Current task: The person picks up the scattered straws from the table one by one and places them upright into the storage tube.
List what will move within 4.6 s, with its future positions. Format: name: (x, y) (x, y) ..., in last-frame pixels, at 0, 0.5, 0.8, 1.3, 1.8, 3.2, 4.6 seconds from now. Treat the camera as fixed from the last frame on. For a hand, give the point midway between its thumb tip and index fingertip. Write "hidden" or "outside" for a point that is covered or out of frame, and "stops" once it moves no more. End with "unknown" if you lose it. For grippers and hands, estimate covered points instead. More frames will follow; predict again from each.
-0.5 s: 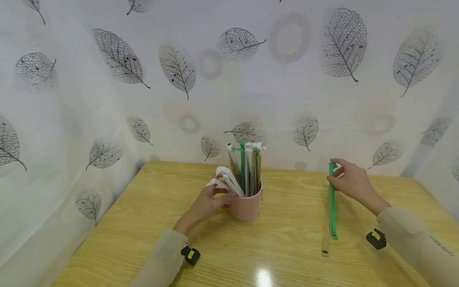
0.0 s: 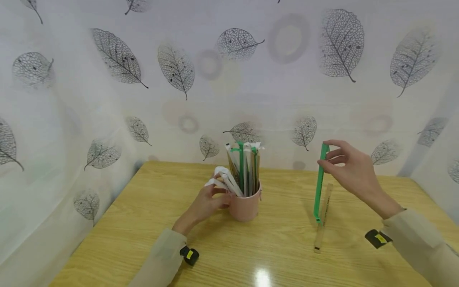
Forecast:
green wrapped straw: (320, 183) (298, 165) (280, 156) (262, 154) (258, 171) (259, 176) (259, 176)
right hand: (321, 153) (300, 138) (284, 130) (266, 129) (260, 151) (314, 174) (326, 179)

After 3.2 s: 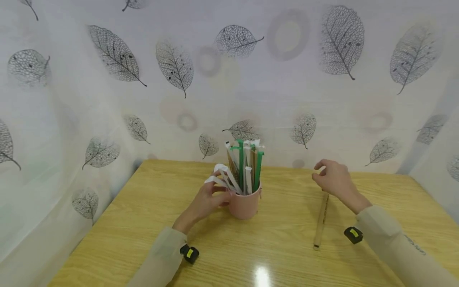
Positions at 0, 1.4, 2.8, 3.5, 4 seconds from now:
brown paper-wrapped straw: (322, 216) (331, 211) (278, 153) (260, 170) (260, 175)
right hand: (314, 172) (325, 177) (293, 124) (264, 154) (262, 167)

